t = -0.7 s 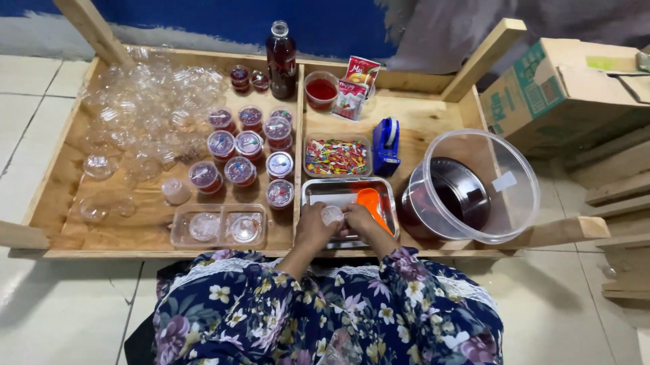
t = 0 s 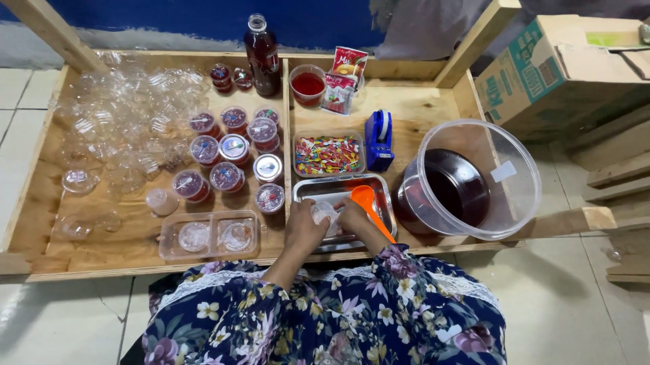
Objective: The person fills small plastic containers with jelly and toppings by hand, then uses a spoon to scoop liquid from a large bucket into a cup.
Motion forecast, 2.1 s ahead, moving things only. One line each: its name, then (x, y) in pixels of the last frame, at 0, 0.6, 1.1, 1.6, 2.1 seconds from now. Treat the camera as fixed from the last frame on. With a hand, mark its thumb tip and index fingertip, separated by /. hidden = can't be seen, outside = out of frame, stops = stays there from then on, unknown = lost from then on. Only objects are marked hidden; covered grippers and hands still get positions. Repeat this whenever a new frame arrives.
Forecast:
orange plastic spoon: (369, 206) (369, 206) (358, 196) (467, 142) (491, 171)
small clear plastic cup: (324, 213) (324, 206) (320, 193) (321, 191) (338, 198)
left hand: (328, 220)/(313, 204) (331, 207)/(315, 199) (318, 191)/(316, 196) (315, 184)/(313, 178) (333, 201)/(328, 188)
right hand: (339, 221)/(334, 209) (384, 222)/(387, 220) (373, 210)/(377, 212) (514, 156)/(498, 156) (502, 173)/(509, 172)

